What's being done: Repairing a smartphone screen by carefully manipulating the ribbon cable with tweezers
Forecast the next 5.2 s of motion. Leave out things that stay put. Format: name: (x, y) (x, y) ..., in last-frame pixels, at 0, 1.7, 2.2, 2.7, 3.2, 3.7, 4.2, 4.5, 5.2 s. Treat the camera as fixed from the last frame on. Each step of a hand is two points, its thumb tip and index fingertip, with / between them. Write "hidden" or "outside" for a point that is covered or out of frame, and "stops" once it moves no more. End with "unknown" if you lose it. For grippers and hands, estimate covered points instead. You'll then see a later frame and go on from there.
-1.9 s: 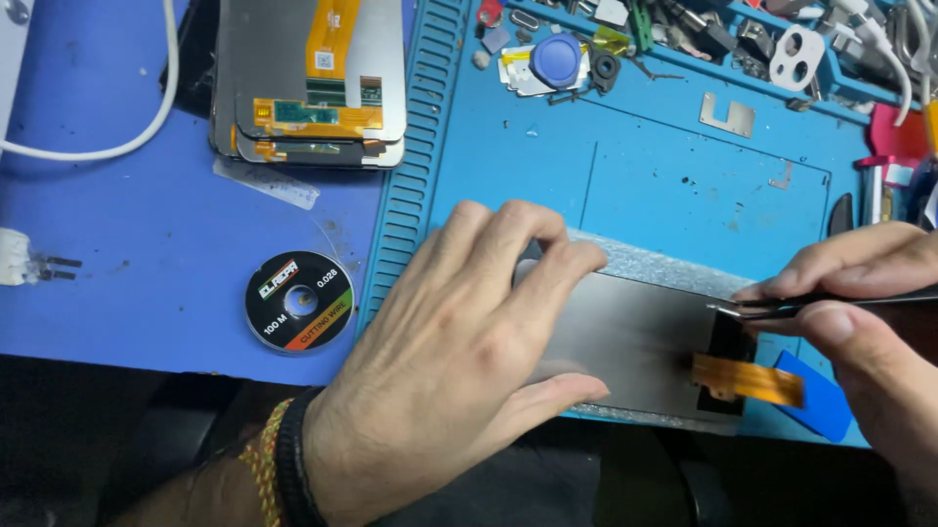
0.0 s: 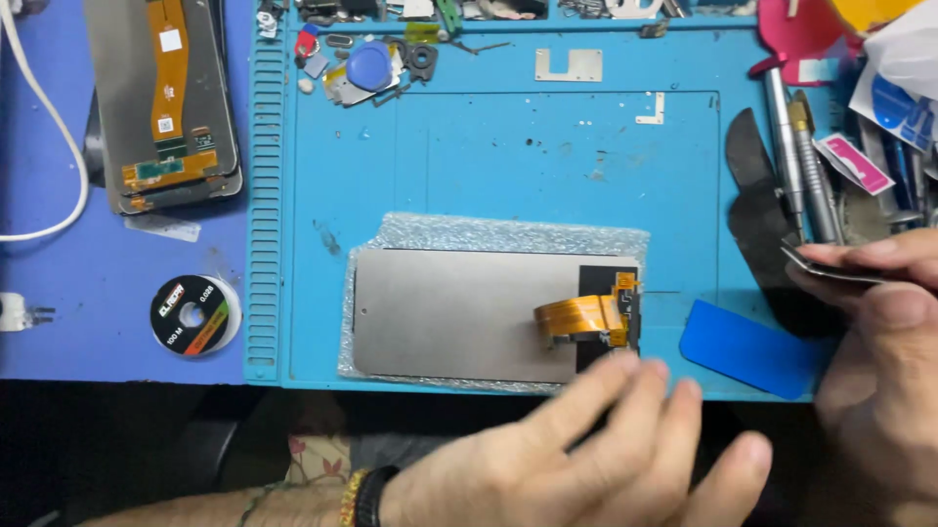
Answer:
smartphone screen with silver back and ribbon cable: (495, 316) (485, 394) (446, 363) (489, 352) (473, 352) (463, 356) (462, 350) stops
black curved tweezers: (865, 274) (895, 264) (890, 281) (830, 358) (690, 321) (684, 317) (700, 320) (691, 318) (678, 314)
left hand: (710, 499)/(754, 450) (517, 455)/(544, 440) (522, 446)/(546, 375) (530, 402)/(560, 374) (531, 404)/(552, 371) (517, 405)/(540, 382) (532, 386)/(541, 375) (526, 388)/(540, 375) (520, 387)/(538, 374)
right hand: (902, 289)/(869, 254) (895, 269)/(909, 251) outside/(899, 264) (836, 372)/(819, 338) (712, 322)/(728, 306) (679, 309)/(698, 314) (709, 321)/(713, 320) (694, 314)/(703, 317) (673, 304)/(686, 316)

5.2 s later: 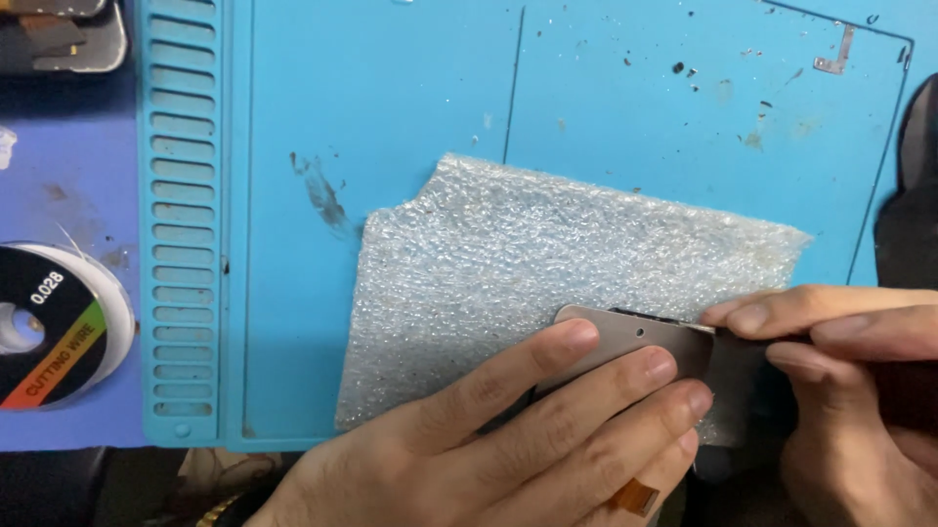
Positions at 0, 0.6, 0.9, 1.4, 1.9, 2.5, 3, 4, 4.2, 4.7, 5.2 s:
smartphone screen with silver back and ribbon cable: (608, 422) (609, 421) (604, 421) (603, 425) (606, 426) (607, 425) (602, 424) (606, 426) (605, 427) (594, 443) (591, 444)
left hand: (651, 455)/(682, 439) (645, 450)/(686, 437) (647, 472)/(677, 446) (656, 459)/(680, 450) (655, 465)/(683, 447) (656, 449)/(691, 446) (654, 441)/(685, 440) (649, 436)/(691, 431) (658, 446)/(690, 448) (643, 492)/(669, 468) (638, 504)/(660, 470)
right hand: (814, 325)/(832, 342) (802, 327)/(824, 357) (795, 328)/(817, 358) (809, 319)/(829, 349) (790, 323)/(824, 348) (783, 314)/(831, 343) (806, 318)/(842, 338) (794, 324)/(834, 341) (804, 316)/(850, 330) (803, 303)/(845, 318) (758, 306)/(791, 317)

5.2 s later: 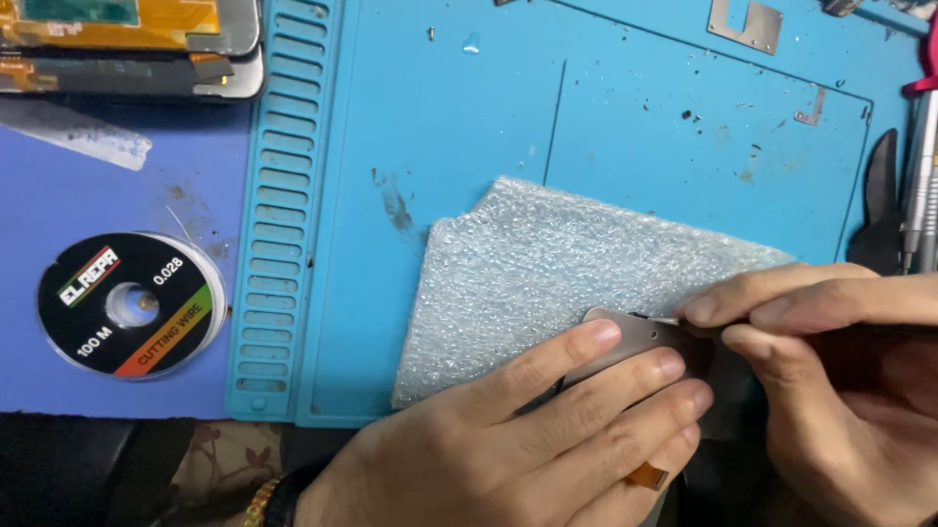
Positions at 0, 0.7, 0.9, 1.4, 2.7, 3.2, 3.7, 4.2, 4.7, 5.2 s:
smartphone screen with silver back and ribbon cable: (621, 420) (621, 421) (620, 419) (620, 423) (494, 471) (606, 424) (696, 368) (612, 362) (602, 362) (600, 363)
black curved tweezers: (799, 328) (792, 332) (792, 329) (798, 327) outside outside outside (889, 350) (874, 348) (894, 353)
left hand: (665, 464)/(679, 442) (660, 463)/(678, 440) (658, 466)/(681, 435) (659, 473)/(680, 441) (441, 524)/(492, 523) (468, 473)/(526, 490) (656, 512)/(672, 387) (741, 420)/(800, 376) (666, 353)/(794, 372) (722, 386)/(794, 374)
right hand: (756, 311)/(782, 320) (739, 306)/(760, 318) (744, 317)/(768, 316) (738, 312)/(767, 312) (816, 363)/(875, 349) outside outside (846, 315)/(906, 301) (876, 343)/(911, 341) (867, 335)/(901, 355)

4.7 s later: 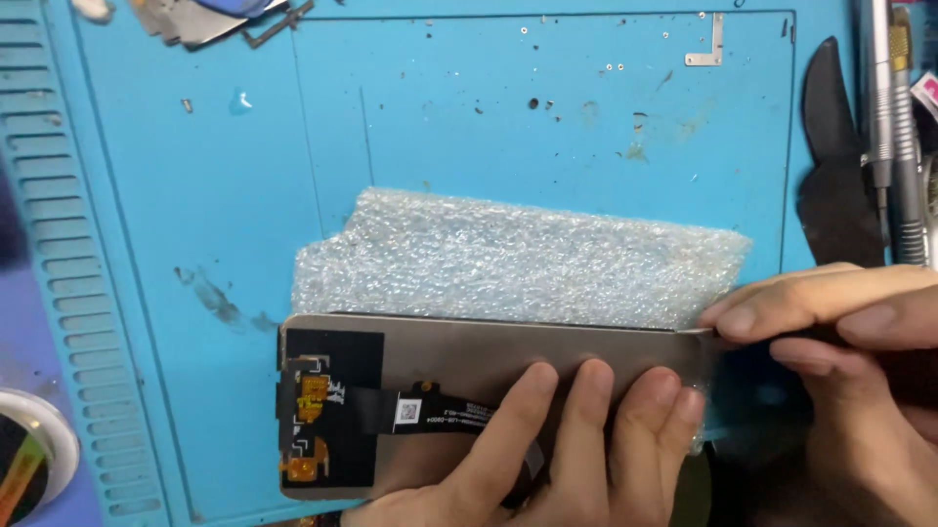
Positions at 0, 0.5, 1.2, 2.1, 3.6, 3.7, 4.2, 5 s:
smartphone screen with silver back and ribbon cable: (484, 413) (485, 412) (484, 417) (482, 417) (476, 413) (478, 415) (469, 432) (486, 474)
black curved tweezers: (813, 337) (829, 348) (817, 343) (808, 335) (772, 324) (780, 322) (843, 312) (881, 348)
left hand: (564, 383)/(692, 398) (628, 414)/(686, 405) (591, 398)/(684, 399) (618, 414)/(680, 400) (608, 409)/(638, 400) (612, 405)/(638, 398) (623, 500)/(564, 373) outside/(531, 377)
right hand: (818, 329)/(854, 326) (794, 329)/(841, 347) (784, 332)/(831, 352) (782, 315)/(782, 329) (777, 312)/(804, 314) (782, 305)/(797, 314) (777, 289)/(826, 295) (869, 335)/(925, 314)

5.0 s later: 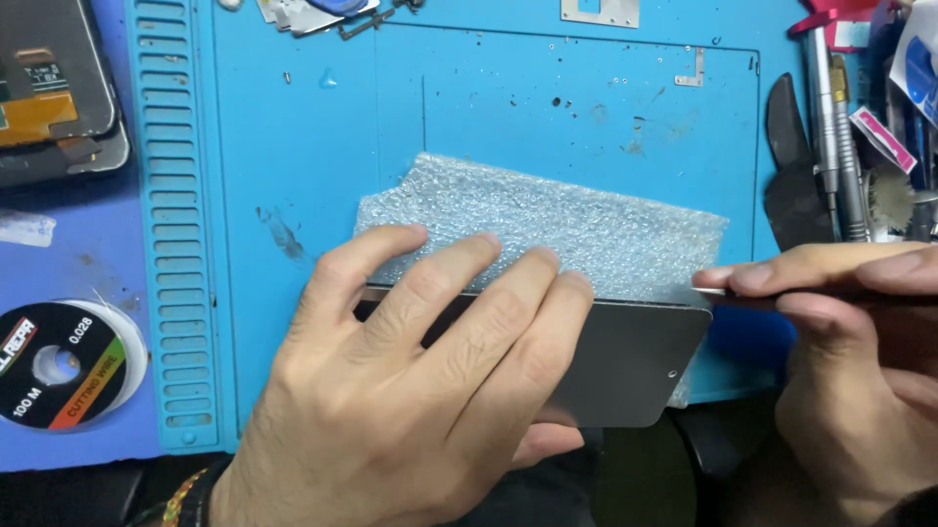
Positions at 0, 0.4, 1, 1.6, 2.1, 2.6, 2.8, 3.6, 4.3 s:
black curved tweezers: (828, 297) (804, 305) (781, 300) (762, 305) (755, 308) (754, 311) (761, 307) (752, 309) (753, 306)
left hand: (620, 416)/(565, 285) (608, 408)/(565, 273) (571, 442)/(561, 274) (571, 442)/(549, 277) (558, 438)/(544, 276) (566, 431)/(538, 281) (564, 439)/(543, 280) stops
right hand: (819, 285)/(859, 269) (789, 288)/(836, 293) (750, 293)/(792, 291) (719, 287)/(745, 311) (704, 292)/(742, 311) (707, 292)/(743, 317) (722, 294)/(765, 306) (705, 289)/(749, 308) (710, 292)/(740, 306)

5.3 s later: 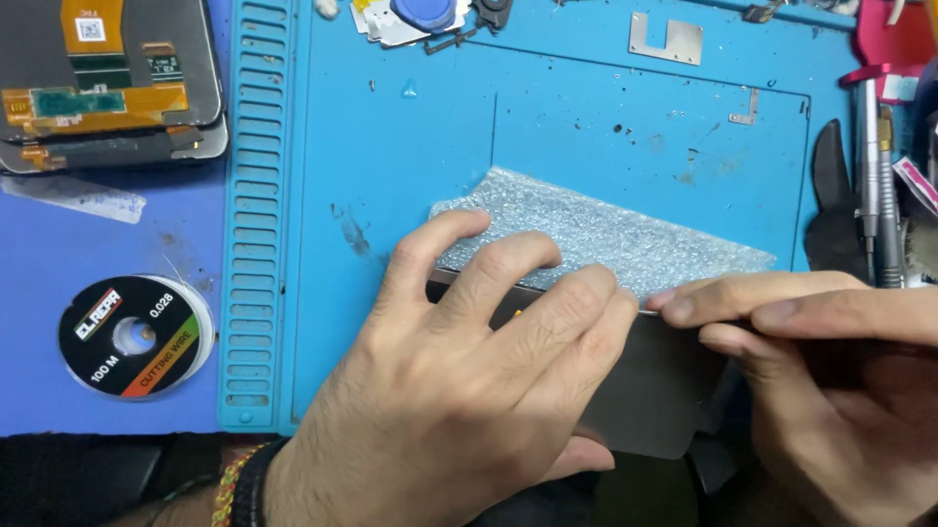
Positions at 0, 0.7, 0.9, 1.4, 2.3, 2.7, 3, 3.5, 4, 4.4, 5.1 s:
smartphone screen with silver back and ribbon cable: (563, 363) (552, 359) (551, 360) (546, 361) (546, 361) (545, 362) stops
black curved tweezers: (777, 329) (766, 325) (749, 326) (742, 321) (733, 322) (746, 324) (738, 320) (769, 325) (733, 318) (718, 313) (719, 316)
left hand: (601, 464)/(603, 300) (614, 468)/(542, 282) (605, 467)/(539, 277) (594, 475)/(532, 286) (596, 475)/(536, 284) (591, 479)/(538, 286) (589, 477)/(536, 288) (598, 493)/(520, 270) (605, 478)/(507, 276) (602, 478)/(507, 279) (623, 484)/(510, 276)
right hand: (726, 323)/(781, 325) (717, 308)/(752, 316) (700, 297)/(685, 314) (685, 302)/(706, 325) (678, 300)/(660, 304) (683, 314)/(731, 318) (674, 314)/(736, 304) (723, 308)/(782, 312) (674, 310)/(713, 315) (659, 290)/(659, 310) (653, 301)/(645, 307)

